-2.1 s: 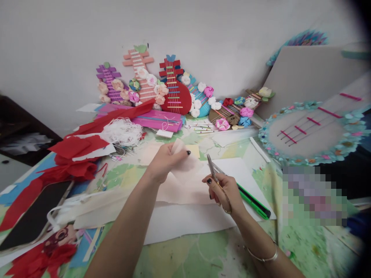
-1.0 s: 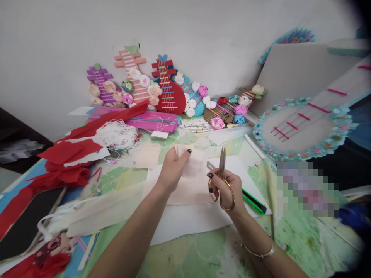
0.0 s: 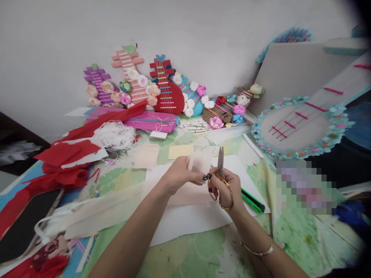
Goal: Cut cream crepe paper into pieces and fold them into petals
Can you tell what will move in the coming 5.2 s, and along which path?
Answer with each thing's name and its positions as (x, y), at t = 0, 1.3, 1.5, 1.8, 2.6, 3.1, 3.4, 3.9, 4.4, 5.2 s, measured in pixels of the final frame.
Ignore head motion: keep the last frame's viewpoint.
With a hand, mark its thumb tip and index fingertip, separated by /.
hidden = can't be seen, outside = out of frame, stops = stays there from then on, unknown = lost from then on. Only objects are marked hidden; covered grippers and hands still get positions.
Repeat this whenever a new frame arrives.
gold-handled scissors: (220, 177) (213, 182) (212, 182) (212, 181) (212, 180) (216, 179) (217, 179) (218, 180) (226, 176) (238, 187)
small cream crepe paper piece: (199, 164) (194, 151) (194, 151) (194, 151) (193, 151) (194, 150) (195, 151) (193, 152) (189, 201) (178, 209)
left hand: (211, 179)/(207, 172) (207, 161)/(204, 157) (207, 161)/(204, 157) (208, 161)/(205, 157) (208, 160)/(205, 157) (208, 162)/(206, 160) (210, 163)/(208, 162) (207, 161)/(206, 162) (188, 202)/(194, 195) (170, 222)/(168, 218)
right hand: (209, 174)/(210, 176) (201, 179)/(207, 188) (201, 179)/(207, 189) (200, 179)/(207, 190) (198, 180)/(208, 191) (204, 177)/(210, 188) (206, 176)/(208, 184) (206, 176)/(207, 183) (219, 175)/(222, 176) (239, 188)/(241, 184)

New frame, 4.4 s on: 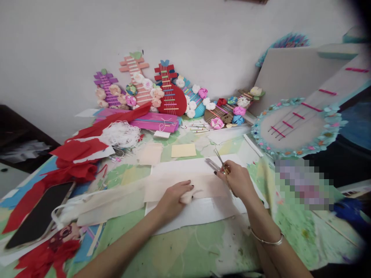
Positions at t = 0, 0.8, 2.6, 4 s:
gold-handled scissors: (225, 171) (237, 182) (246, 181) (246, 181)
long cream crepe paper strip: (148, 191) (148, 191) (112, 77) (202, 144)
small cream crepe paper piece: (190, 195) (180, 201) (177, 212) (192, 188)
left hand: (189, 196)/(195, 190) (173, 213)/(171, 209) (133, 59)/(118, 56) (186, 142)/(188, 142)
right hand: (219, 171)/(222, 172) (238, 185)/(240, 181) (187, 212)/(183, 217) (203, 187)/(195, 187)

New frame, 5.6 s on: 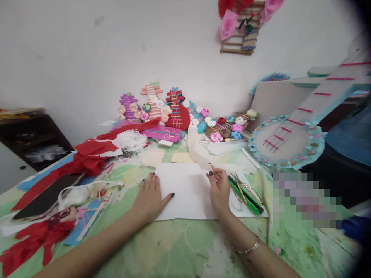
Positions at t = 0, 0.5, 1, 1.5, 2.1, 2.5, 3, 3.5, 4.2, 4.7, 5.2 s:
gold-handled scissors: (241, 189) (241, 189) (241, 189) (241, 189) (241, 189) (241, 189) (241, 189) (241, 189) (244, 190) (225, 192) (199, 195)
small cream crepe paper piece: (206, 174) (185, 190) (185, 192) (185, 187) (184, 188) (184, 192) (185, 191) (180, 190) (178, 204) stops
left hand: (170, 192)/(158, 176) (182, 191)/(185, 189) (180, 194)/(184, 192) (181, 192)/(183, 196) (183, 194)/(186, 196) (180, 188)/(181, 192) (185, 197)/(184, 199) (176, 180)/(175, 183) (179, 189)/(180, 191) stops
right hand: (211, 174)/(211, 173) (192, 193)/(188, 193) (192, 193)/(188, 193) (194, 194)/(188, 191) (188, 196)/(188, 199) (189, 197)/(188, 199) (188, 196)/(189, 199) (236, 178)/(239, 179) (239, 184)/(245, 190) unknown

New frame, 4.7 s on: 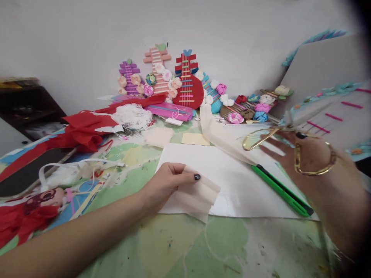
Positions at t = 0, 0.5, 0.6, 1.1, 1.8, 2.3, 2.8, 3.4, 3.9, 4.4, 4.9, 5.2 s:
gold-handled scissors: (262, 185) (231, 188) (225, 187) (221, 190) (221, 191) (221, 190) (224, 191) (221, 193) stops
left hand: (201, 177)/(200, 180) (198, 177)/(198, 180) (198, 178)/(198, 181) (197, 181)/(199, 182) (196, 183)/(200, 183) (198, 181)/(200, 182) (199, 181)/(203, 184) (203, 186)/(210, 187) (201, 186)/(210, 185) (202, 186)/(210, 186) stops

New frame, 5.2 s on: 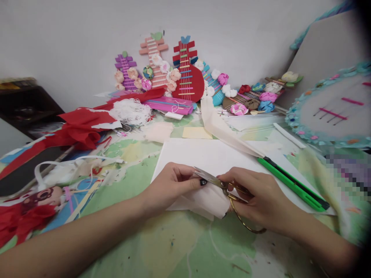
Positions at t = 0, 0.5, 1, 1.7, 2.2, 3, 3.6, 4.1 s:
gold-handled scissors: (228, 191) (228, 190) (229, 190) (230, 189) (267, 156) (285, 166) stops
small cream crepe paper piece: (209, 198) (209, 199) (210, 200) (211, 201) (195, 176) (205, 172) (209, 179) (209, 185)
left hand: (206, 184)/(214, 180) (207, 184)/(215, 181) (208, 185)/(215, 182) (208, 184)/(214, 184) (189, 153)/(193, 158) (199, 181)/(207, 185) (202, 195)/(205, 199) (200, 185)/(205, 184)
right hand: (230, 194)/(220, 187) (226, 194)/(221, 187) (225, 194)/(221, 187) (223, 198)/(223, 187) (263, 157)/(262, 153) (218, 186)/(212, 184) (224, 188)/(217, 197) (218, 185)/(210, 182)

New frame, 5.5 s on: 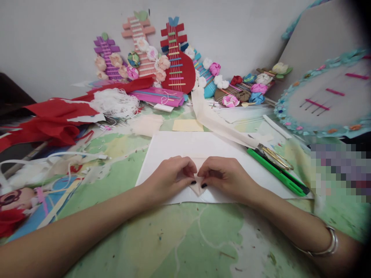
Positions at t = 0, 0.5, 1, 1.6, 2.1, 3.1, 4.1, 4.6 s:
left hand: (191, 177)/(194, 176) (191, 178)/(195, 177) (192, 177)/(196, 177) (195, 190)/(202, 198) (187, 202)/(200, 208) (187, 197)/(204, 200) (183, 207)/(206, 203) (184, 217)/(203, 201)

